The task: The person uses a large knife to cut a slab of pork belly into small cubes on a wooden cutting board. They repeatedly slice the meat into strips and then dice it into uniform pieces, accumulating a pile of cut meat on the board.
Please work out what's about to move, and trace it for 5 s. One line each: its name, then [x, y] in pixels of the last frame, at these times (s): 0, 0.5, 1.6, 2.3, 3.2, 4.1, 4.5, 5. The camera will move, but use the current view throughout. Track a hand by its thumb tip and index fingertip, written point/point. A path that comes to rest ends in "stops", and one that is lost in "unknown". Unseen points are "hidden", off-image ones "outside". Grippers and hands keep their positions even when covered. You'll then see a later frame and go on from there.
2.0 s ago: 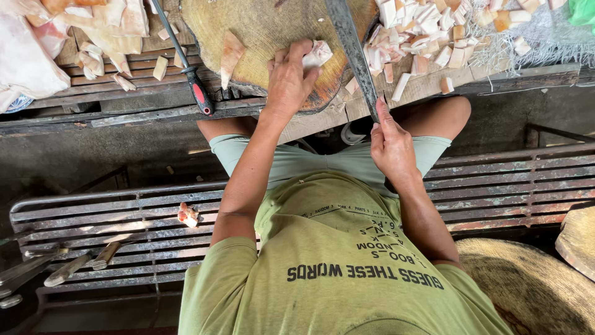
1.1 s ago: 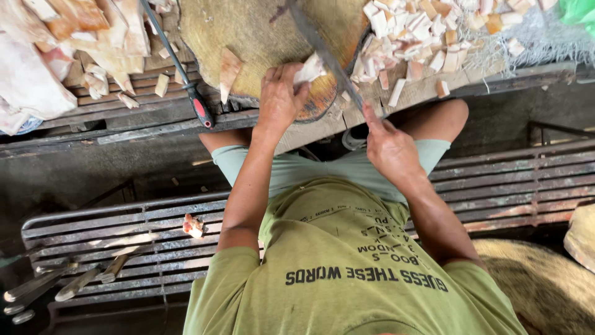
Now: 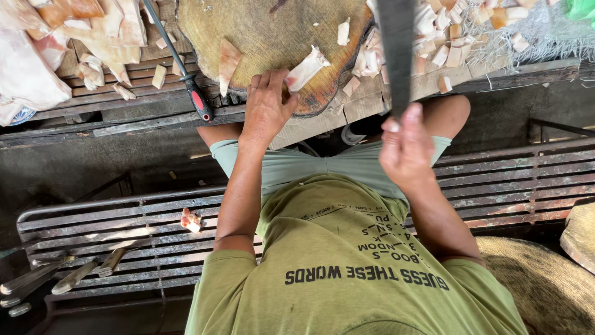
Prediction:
large knife with dark handle: [399, 56] [394, 61] [334, 82] [390, 52] [364, 68] [364, 69] [316, 88] [330, 86]
tapered tan pork strip: [228, 63] [228, 63] [233, 54] [275, 18] [319, 74] [306, 83] [302, 90] [305, 74]
left hand: [296, 97]/[285, 71] [301, 92]/[294, 76] [268, 79]/[249, 61] [273, 56]/[277, 40] [303, 90]/[303, 80] [299, 95]/[295, 87] [298, 100]/[297, 92] [238, 58]/[237, 53]
right hand: [389, 124]/[399, 101] [394, 125]/[406, 98] [371, 144]/[367, 115] [402, 110]/[409, 80] [385, 133]/[393, 111] [385, 135]/[392, 108] [363, 138]/[354, 111] [384, 132]/[374, 105]

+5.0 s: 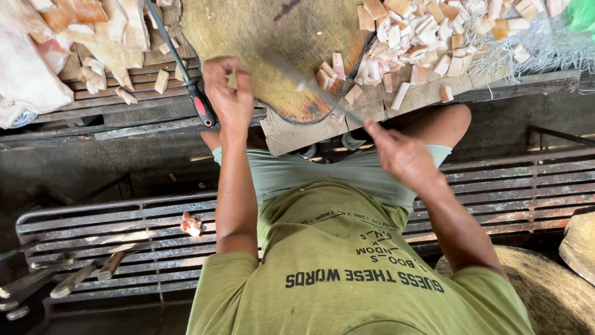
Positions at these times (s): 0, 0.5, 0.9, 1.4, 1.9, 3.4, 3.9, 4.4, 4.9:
large knife with dark handle: [327, 97] [393, 52] [355, 66] [361, 74] [357, 75] [400, 75] [388, 71] [360, 78] [337, 88]
narrow pink-white pork strip: hidden hidden outside [300, 43] [311, 67] [309, 89] [307, 88] [303, 94] [315, 81]
long white pork strip: hidden hidden outside [281, 29] stops
left hand: [237, 70]/[235, 65] outside outside [278, 65]/[288, 46] [295, 96]/[301, 81] [301, 117]/[296, 95] [301, 111]/[298, 99] [303, 112]/[297, 103] [296, 114]/[292, 105]
right hand: [381, 141]/[370, 116] [400, 105]/[408, 76] [372, 114]/[376, 86] [375, 127]/[380, 98] [374, 130]/[380, 99] [394, 141]/[414, 119] [396, 140]/[410, 115] [386, 146]/[391, 118] [371, 145]/[368, 115]

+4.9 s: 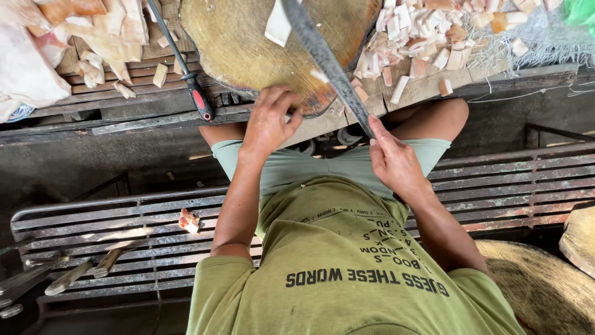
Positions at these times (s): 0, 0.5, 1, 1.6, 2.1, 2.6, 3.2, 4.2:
large knife with dark handle: [341, 84] [371, 60] [384, 70] [348, 65] [340, 72] [338, 75] [334, 77] [331, 96]
long white pork strip: [279, 22] [287, 10] [329, 42] [330, 68] [323, 71] [320, 73] [315, 75] [304, 69]
left hand: [299, 110]/[295, 100] [277, 36]/[254, 11] [310, 63]/[311, 42] [315, 94]/[310, 68] [297, 107]/[298, 90] [305, 106]/[303, 91] [311, 100]/[307, 89] [276, 91]/[276, 86]
right hand: [374, 143]/[373, 112] [399, 120]/[398, 91] [390, 127]/[399, 96] [381, 131]/[378, 99] [380, 133]/[375, 103] [375, 131]/[371, 101] [373, 136]/[365, 106] [379, 134]/[382, 107]

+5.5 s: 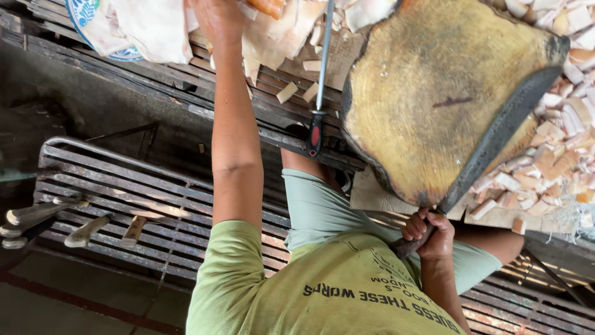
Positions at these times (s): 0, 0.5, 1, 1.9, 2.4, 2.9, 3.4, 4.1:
large knife with dark handle: [483, 154] [491, 165] [441, 118] [388, 102] [442, 101] [382, 103] [365, 99] [432, 99]
wide white and pink pork slab: hidden hidden [352, 114] [332, 82] [329, 80] [320, 86] [309, 94] [306, 93]
right hand: [434, 216]/[425, 217] [437, 230]/[430, 232] [405, 194]/[404, 193] [386, 166]/[391, 156] [415, 158]/[426, 152] [397, 168]/[406, 164] [381, 156]/[386, 156] [419, 159]/[423, 156]

